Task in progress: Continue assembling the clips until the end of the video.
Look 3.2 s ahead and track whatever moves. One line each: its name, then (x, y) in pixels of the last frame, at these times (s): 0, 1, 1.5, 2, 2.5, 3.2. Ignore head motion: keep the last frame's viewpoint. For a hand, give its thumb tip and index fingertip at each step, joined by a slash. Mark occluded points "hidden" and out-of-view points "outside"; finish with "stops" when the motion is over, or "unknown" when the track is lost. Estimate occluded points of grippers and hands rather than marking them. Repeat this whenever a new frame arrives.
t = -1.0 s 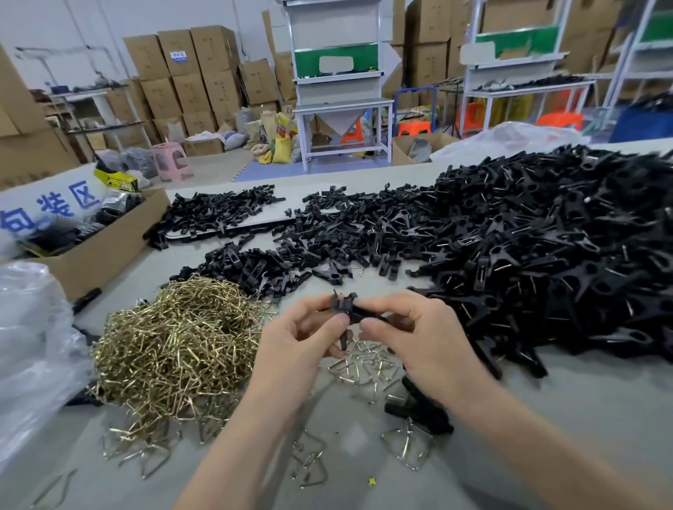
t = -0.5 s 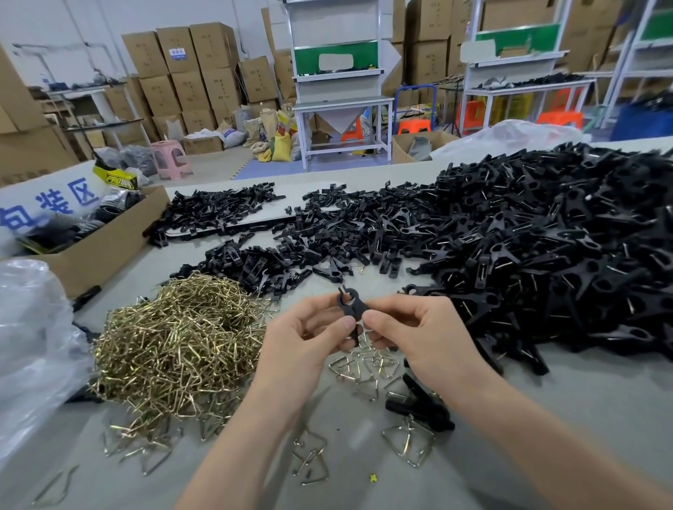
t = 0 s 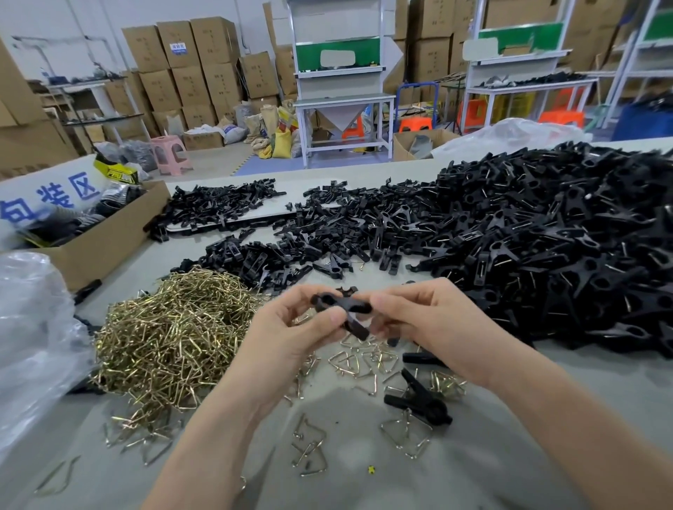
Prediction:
black plastic spring clip: (343, 308) (314, 292) (352, 309) (364, 316) (380, 325) (386, 315)
left hand: (342, 320)/(344, 301) (320, 308)/(310, 287) (362, 334)/(352, 310) (368, 341)/(359, 315) (384, 346)/(381, 315) (394, 343)/(389, 310)
right hand: (366, 303)/(351, 310) (342, 306)/(343, 298) (387, 312)/(390, 295) (383, 317)/(387, 318) (382, 325)/(377, 325) (419, 298)/(368, 317)

